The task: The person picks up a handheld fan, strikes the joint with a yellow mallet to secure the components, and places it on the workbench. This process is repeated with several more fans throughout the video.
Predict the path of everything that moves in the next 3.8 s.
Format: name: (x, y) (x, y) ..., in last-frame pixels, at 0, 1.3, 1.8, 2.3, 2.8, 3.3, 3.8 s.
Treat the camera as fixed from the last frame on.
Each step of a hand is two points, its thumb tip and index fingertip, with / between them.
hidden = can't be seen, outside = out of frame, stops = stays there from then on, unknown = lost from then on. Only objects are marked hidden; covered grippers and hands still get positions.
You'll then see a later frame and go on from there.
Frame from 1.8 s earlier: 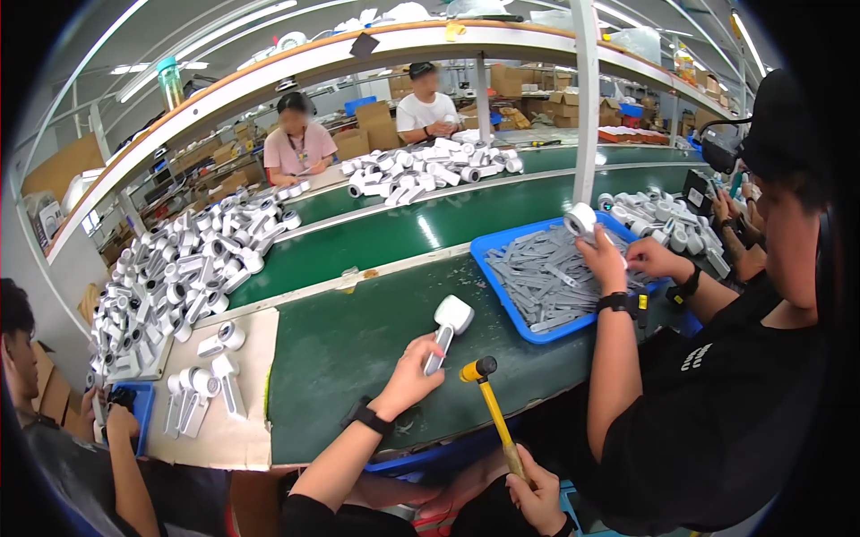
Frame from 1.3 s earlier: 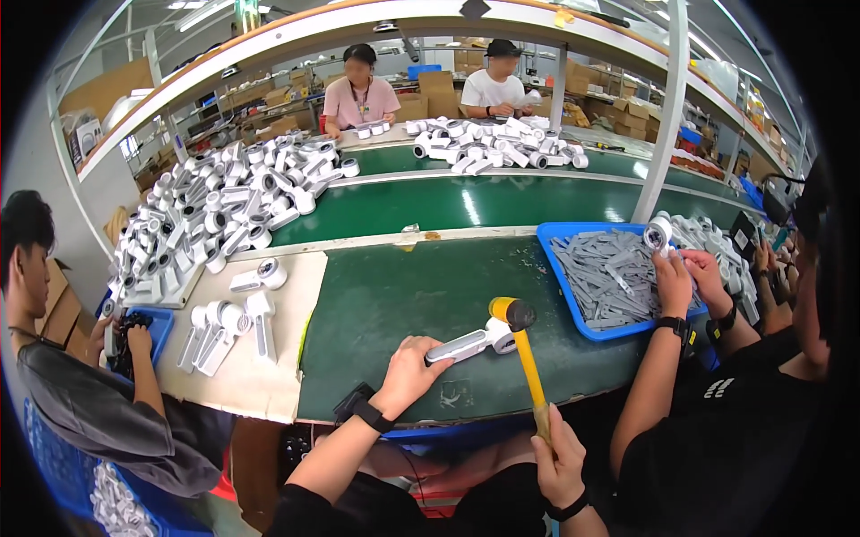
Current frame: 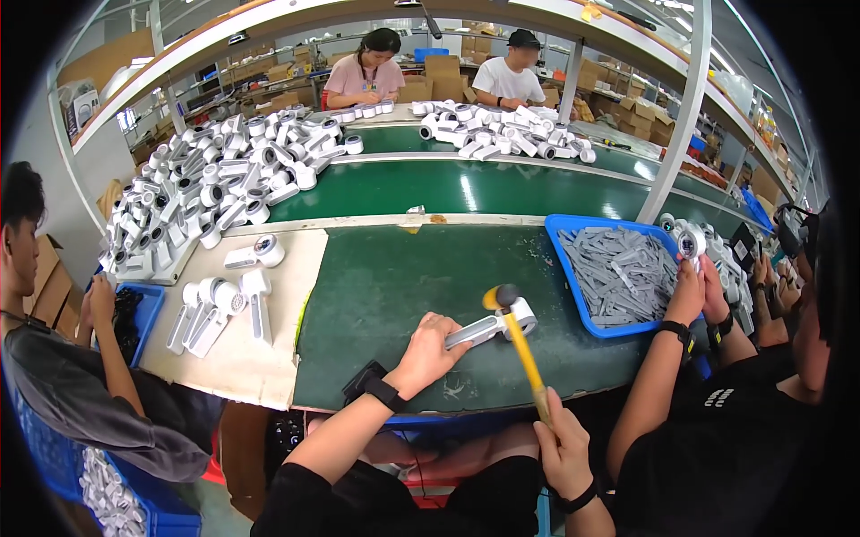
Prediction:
yellow mallet: (525, 353) (485, 376) (513, 368) (514, 362) (512, 376) (474, 367) (440, 380)
white handheld fan: (486, 328) (483, 331) (481, 332) (485, 327) (452, 322) stops
left hand: (467, 345)/(458, 335) (447, 358)/(438, 342) (446, 359)/(438, 343) (450, 346)/(445, 326) (427, 331)/(423, 324) (426, 349)/(418, 335) (423, 352)/(408, 337)
right hand: (534, 430)/(544, 392) (512, 437)/(516, 401) (530, 430)/(538, 396) (529, 420)/(538, 386) (525, 444)/(535, 407) (503, 426)/(506, 390) (482, 436)/(479, 401)

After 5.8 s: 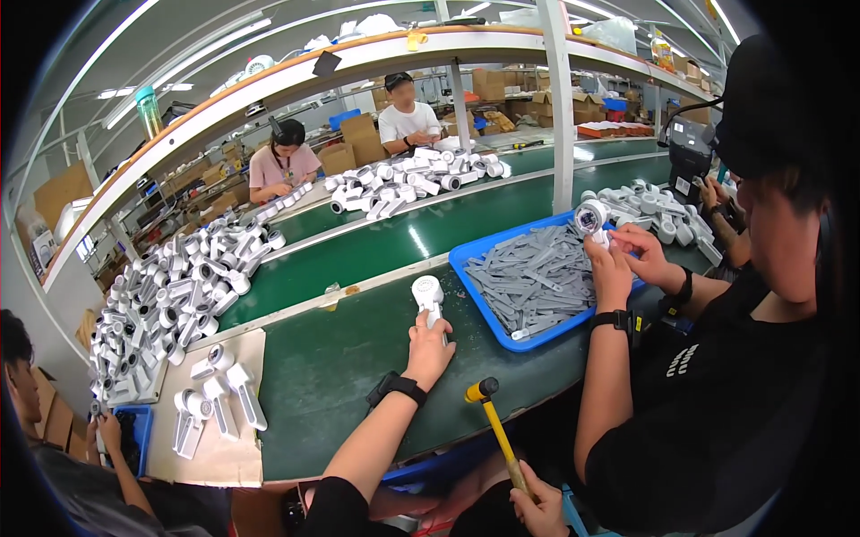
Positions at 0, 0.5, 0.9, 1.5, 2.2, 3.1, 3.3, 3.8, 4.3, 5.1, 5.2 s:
yellow mallet: (500, 435) (470, 413) (462, 418) (460, 406) (445, 426) (485, 402) (486, 407) (457, 412) (438, 412) (416, 431) (437, 416)
white handheld fan: (431, 306) (434, 389) (424, 389) (420, 393) (424, 392) (424, 394) (424, 391) (401, 384) stops
left hand: (453, 349)/(447, 330) (418, 405)/(409, 395) (421, 407)/(411, 400) (415, 414)/(406, 400) (417, 415)/(408, 400) (413, 415)/(404, 400) (414, 412)/(406, 395) (403, 408)/(393, 397) (400, 407)/(390, 398) (403, 411)/(390, 400) (405, 413)/(395, 402)
right hand: (513, 489)/(521, 461) (502, 473)/(503, 440) (503, 472)/(497, 437) (496, 470)/(490, 434) (490, 476)/(482, 443) (512, 463)/(513, 430) (516, 463)/(516, 429) (496, 469)/(495, 434) (479, 464)/(473, 432) (466, 481)/(455, 448) (477, 473)/(471, 440)

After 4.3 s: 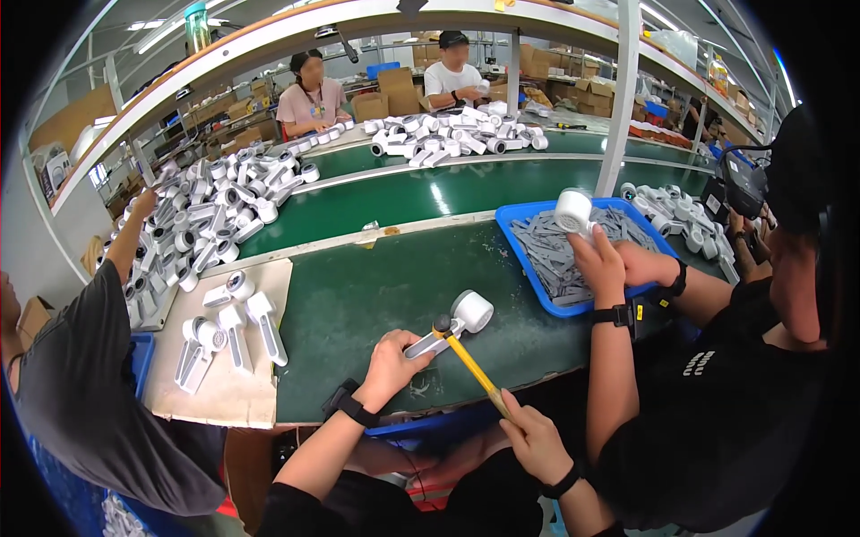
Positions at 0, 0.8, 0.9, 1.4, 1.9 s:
yellow mallet: (473, 367) (448, 384) (473, 370) (493, 359) (495, 376)
white handheld fan: (450, 329) (452, 332) (452, 334) (452, 330) (400, 305)
left hand: (428, 358)/(418, 348) (427, 364)/(416, 350) (430, 365)/(421, 353) (430, 364)/(417, 350) (385, 331)/(386, 305)
right hand: (505, 426)/(506, 391) (491, 442)/(487, 406) (502, 434)/(504, 399) (519, 422)/(523, 387) (511, 434)/(518, 403)

